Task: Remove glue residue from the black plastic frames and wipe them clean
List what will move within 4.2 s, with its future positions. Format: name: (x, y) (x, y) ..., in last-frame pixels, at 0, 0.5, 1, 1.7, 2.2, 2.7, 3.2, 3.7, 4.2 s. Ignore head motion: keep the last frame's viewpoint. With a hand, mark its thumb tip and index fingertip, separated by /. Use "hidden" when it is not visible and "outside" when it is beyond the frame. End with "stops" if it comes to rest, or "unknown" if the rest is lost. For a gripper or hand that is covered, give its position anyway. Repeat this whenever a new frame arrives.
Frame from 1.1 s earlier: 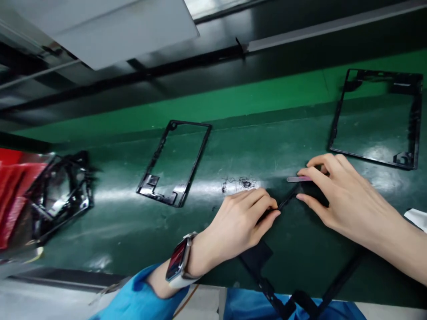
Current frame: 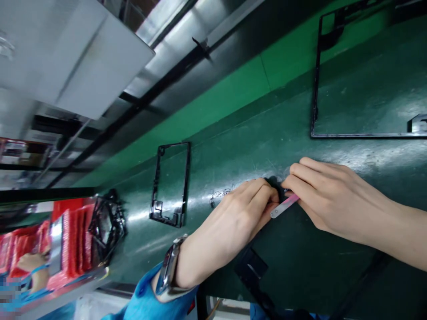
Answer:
black plastic rectangular frame: (307, 262) (306, 263) (307, 264) (307, 264) (307, 264) (306, 264) (306, 264) (305, 266) (292, 266)
pink-handled metal scraper: (290, 202) (290, 200) (290, 201) (289, 201) (290, 201) (289, 201) (289, 201) (288, 194) (303, 204)
left hand: (277, 206)/(277, 208) (272, 208)/(270, 212) (274, 206)/(276, 206) (278, 204)/(274, 208) (275, 206)/(276, 206) (278, 206)/(274, 208) (269, 207)/(269, 212) (260, 202)/(265, 198) (272, 219)/(278, 215)
right hand: (310, 188)/(292, 195) (308, 185)/(289, 191) (309, 187)/(290, 192) (308, 186)/(292, 191) (308, 186)/(290, 191) (304, 185)/(291, 191) (307, 186)/(290, 191) (303, 185)/(291, 191) (307, 198)/(304, 206)

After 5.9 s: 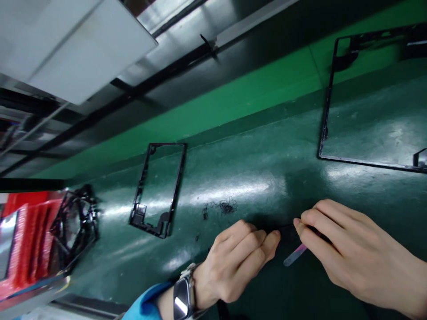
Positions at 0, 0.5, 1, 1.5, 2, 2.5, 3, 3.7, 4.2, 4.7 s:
left hand: (270, 242)/(279, 236) (272, 240)/(283, 233) (272, 242)/(282, 233) (272, 246)/(282, 239) (279, 232)/(282, 232) (270, 227)/(275, 233) (275, 234)/(280, 230) (271, 231)/(276, 235) (276, 234)/(281, 226) (278, 234)/(281, 232)
right hand: (314, 233)/(300, 237) (311, 235)/(299, 235) (311, 235)/(299, 234) (314, 236)/(300, 236) (313, 234)/(299, 235) (315, 232)/(298, 231) stops

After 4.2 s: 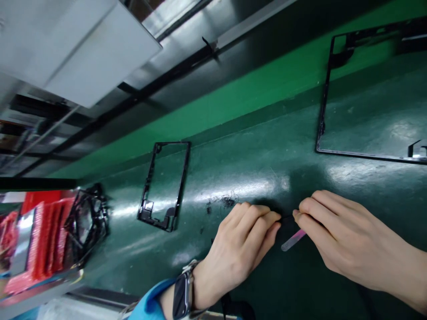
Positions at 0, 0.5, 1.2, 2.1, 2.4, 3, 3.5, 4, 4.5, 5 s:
black plastic rectangular frame: (292, 279) (292, 280) (291, 280) (292, 265) stops
pink-handled metal scraper: (298, 236) (298, 236) (298, 236) (291, 209) stops
left hand: (276, 225)/(280, 218) (278, 225)/(281, 224) (259, 223)/(264, 232) (266, 214)/(271, 213) (269, 215)/(271, 216) (260, 212)/(264, 220) (266, 212)/(271, 215) (262, 212)/(269, 220) (265, 216)/(270, 214) (263, 220)/(273, 214)
right hand: (314, 220)/(297, 220) (313, 221)/(298, 222) (311, 221)/(297, 221) (295, 198)/(287, 205) (299, 195)/(291, 208) stops

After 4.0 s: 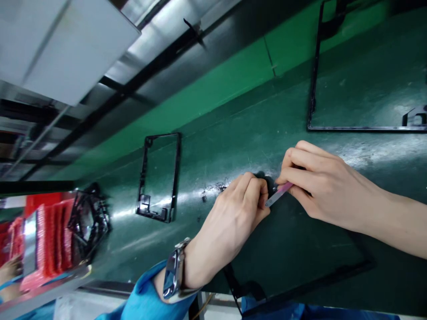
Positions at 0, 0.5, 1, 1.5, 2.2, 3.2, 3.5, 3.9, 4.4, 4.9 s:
black plastic rectangular frame: (289, 243) (288, 243) (288, 243) (259, 239) stops
pink-handled metal scraper: (282, 190) (282, 189) (283, 191) (291, 212) stops
left hand: (256, 196)/(263, 203) (260, 199)/(264, 197) (258, 204)/(267, 197) (251, 209)/(263, 198) (249, 208)/(267, 199) (263, 203)/(268, 196) (264, 199)/(268, 198) (259, 198)/(264, 197) (264, 203)/(267, 197) (264, 199)/(267, 198)
right hand: (293, 176)/(286, 188) (291, 177)/(284, 187) (292, 177)/(285, 187) (301, 195)/(290, 204) (313, 200)/(295, 212) (310, 196)/(282, 198) (311, 197)/(287, 203) (312, 197)/(287, 202) (310, 197)/(284, 200) (309, 196)/(282, 198)

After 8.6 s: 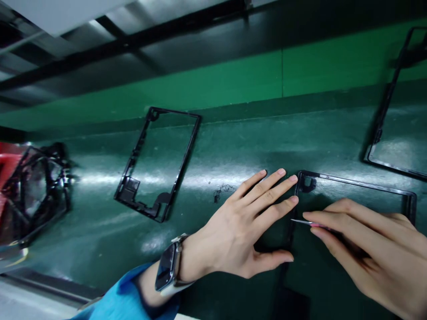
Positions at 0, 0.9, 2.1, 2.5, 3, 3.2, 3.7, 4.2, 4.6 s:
pink-handled metal scraper: (314, 224) (310, 230) stops
right hand: (327, 229)/(308, 222) (329, 235)/(309, 228) (335, 243)/(305, 231) (335, 243)/(305, 232) (341, 249)/(308, 232) (343, 252)/(307, 233) (345, 252)/(307, 233) (344, 249)/(308, 231) (338, 243)/(313, 231)

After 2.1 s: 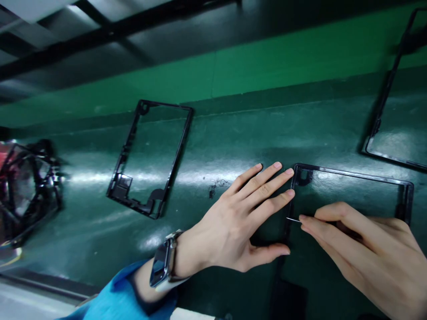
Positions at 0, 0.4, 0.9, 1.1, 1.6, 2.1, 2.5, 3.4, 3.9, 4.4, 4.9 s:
black plastic rectangular frame: (347, 254) (346, 254) (346, 255) (346, 254) (346, 254) (347, 254) (346, 255) (274, 267) (274, 264) stops
left hand: (292, 255)/(297, 194) (292, 254)/(297, 193) (291, 255)/(294, 194) (291, 254)/(294, 193) (290, 253)/(294, 194) (292, 252)/(294, 193) (289, 250)/(293, 193) (271, 211)/(278, 211) (275, 206)/(275, 213) (269, 206)/(273, 212) (274, 211)/(275, 212)
right hand: (331, 235)/(302, 225) (331, 236)/(301, 225) (338, 241)/(304, 225) (339, 244)/(303, 226) (341, 245)/(303, 227) (340, 241)/(305, 224) (335, 235)/(309, 225) (317, 206)/(314, 216) stops

